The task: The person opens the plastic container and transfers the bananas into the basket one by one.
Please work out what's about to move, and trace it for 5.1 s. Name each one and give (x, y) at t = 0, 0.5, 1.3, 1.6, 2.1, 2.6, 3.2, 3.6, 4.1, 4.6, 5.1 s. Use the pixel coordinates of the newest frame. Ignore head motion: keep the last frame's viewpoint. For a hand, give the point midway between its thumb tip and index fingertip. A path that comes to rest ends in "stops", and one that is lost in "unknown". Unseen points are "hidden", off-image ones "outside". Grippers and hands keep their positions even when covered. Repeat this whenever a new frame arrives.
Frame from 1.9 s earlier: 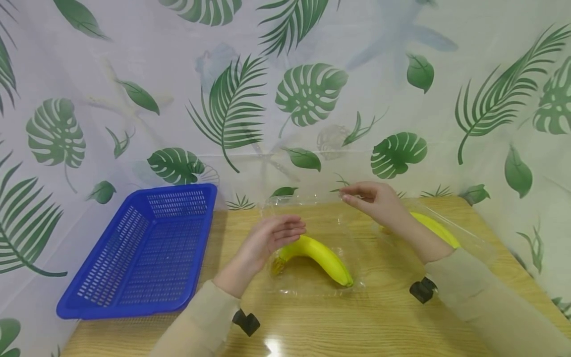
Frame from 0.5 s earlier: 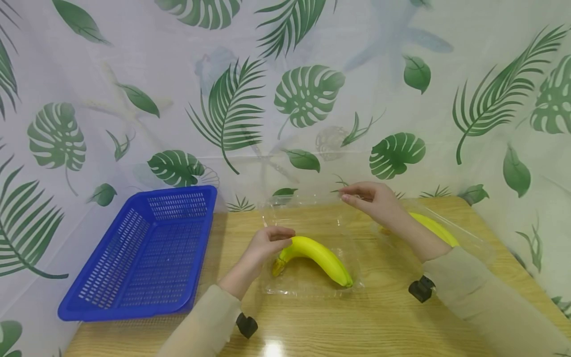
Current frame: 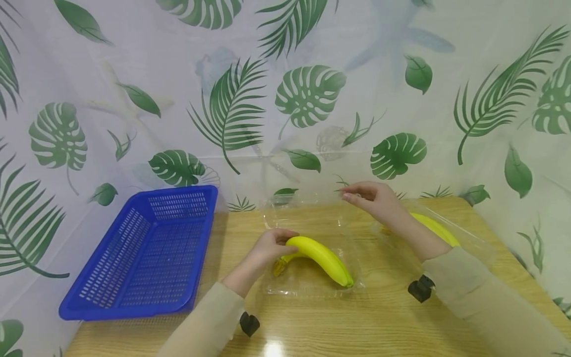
yellow banana bunch: (315, 252) (315, 253) (315, 253) (315, 253) (315, 252) (314, 249) (311, 243) (305, 238) (292, 233) (275, 229) (250, 222)
left hand: (306, 237) (307, 239) (306, 240) (305, 240) (305, 240) (304, 237) (299, 233) (292, 230) (278, 225) (263, 221) (241, 214)

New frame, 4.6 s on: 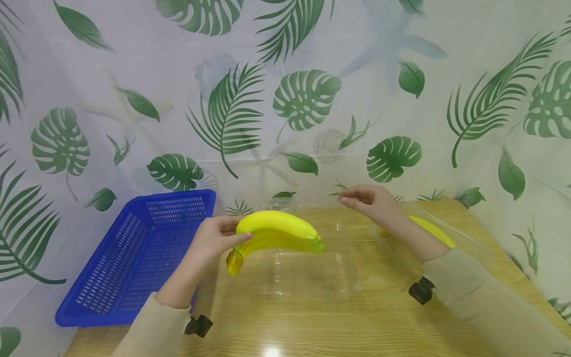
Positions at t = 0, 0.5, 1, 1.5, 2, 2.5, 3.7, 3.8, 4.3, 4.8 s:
yellow banana bunch: (274, 230) (247, 227) (217, 216) (203, 203) (190, 204) (177, 204) (169, 221) (169, 225) (170, 228) (169, 231)
left hand: (262, 223) (240, 216) (215, 207) (195, 206) (181, 210) (170, 213) (159, 224) (161, 225) (164, 230) (164, 233)

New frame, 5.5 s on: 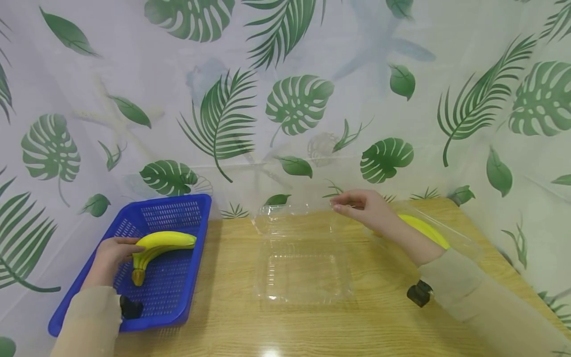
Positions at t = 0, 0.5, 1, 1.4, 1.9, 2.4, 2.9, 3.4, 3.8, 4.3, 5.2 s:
clear plastic clamshell container: (302, 255) (303, 255) (303, 257) (302, 260) (302, 264) (300, 257) (299, 245) (295, 239) (292, 235) stops
left hand: (160, 239) (156, 232) (157, 223) (171, 215) (192, 211) (211, 212) (232, 214) (253, 213) (266, 214) (282, 216) (304, 218)
right hand: (338, 203) (338, 204) (338, 207) (339, 216) (338, 230) (339, 240) (337, 238) (331, 234) (329, 235) (328, 230) (345, 229)

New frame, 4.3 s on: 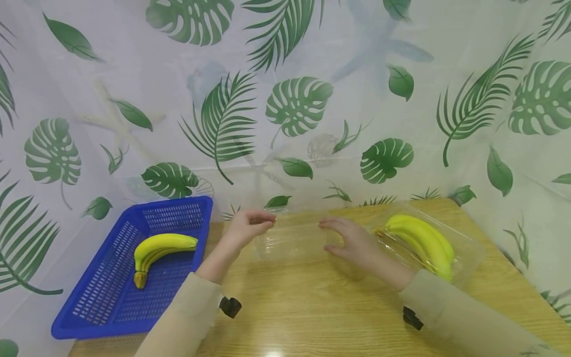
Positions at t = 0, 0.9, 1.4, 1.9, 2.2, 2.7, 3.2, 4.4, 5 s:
left hand: (283, 217) (305, 219) (313, 221) (325, 226) (332, 227) (343, 229) (358, 227) (370, 218) (375, 216)
right hand: (328, 231) (346, 230) (358, 231) (377, 232) (389, 232) (405, 235) (430, 235) (479, 251) (477, 249)

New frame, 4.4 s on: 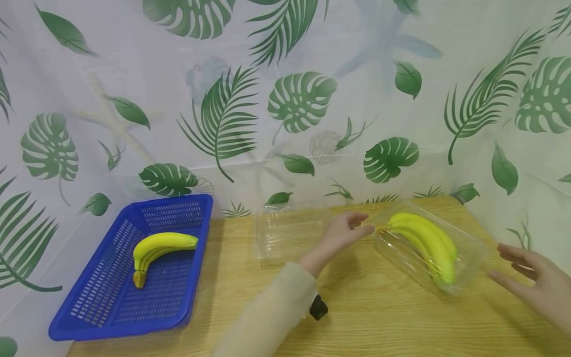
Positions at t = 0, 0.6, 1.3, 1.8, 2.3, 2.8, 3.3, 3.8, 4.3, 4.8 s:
yellow banana bunch: (426, 238) (426, 238) (426, 243) (424, 251) (417, 254) (411, 260) (401, 267) (389, 271) (381, 278) (376, 289)
clear plastic clamshell container: (430, 245) (430, 245) (429, 248) (425, 254) (419, 258) (411, 265) (401, 271) (390, 277) (382, 284) (379, 294)
left hand: (373, 217) (378, 215) (379, 223) (373, 233) (367, 241) (359, 251) (351, 258) (343, 266) (333, 276) (328, 289)
right hand: (483, 251) (481, 249) (473, 246) (471, 244) (464, 244) (454, 248) (444, 252) (434, 254) (425, 260) (422, 269)

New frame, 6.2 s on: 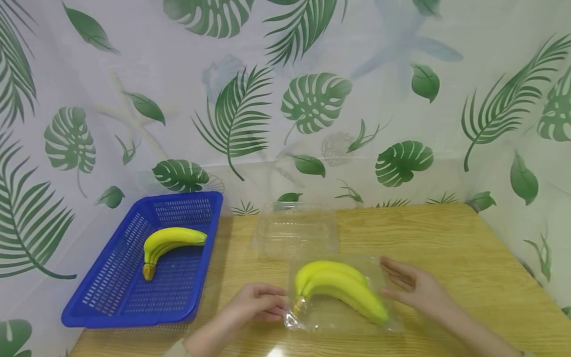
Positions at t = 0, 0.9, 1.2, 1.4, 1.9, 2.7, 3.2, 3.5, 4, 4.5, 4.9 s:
yellow banana bunch: (338, 282) (321, 272) (316, 268) (313, 267) (305, 275) stops
clear plastic clamshell container: (339, 291) (322, 282) (317, 280) (313, 280) (307, 283) stops
left hand: (294, 287) (280, 282) (276, 280) (273, 280) (267, 281) (264, 282) (264, 287) (266, 289) (267, 296) (268, 299) (269, 301)
right hand: (381, 265) (363, 256) (358, 254) (355, 253) (350, 256) (349, 253) (334, 250) (321, 256) (301, 267) (287, 284) (281, 292)

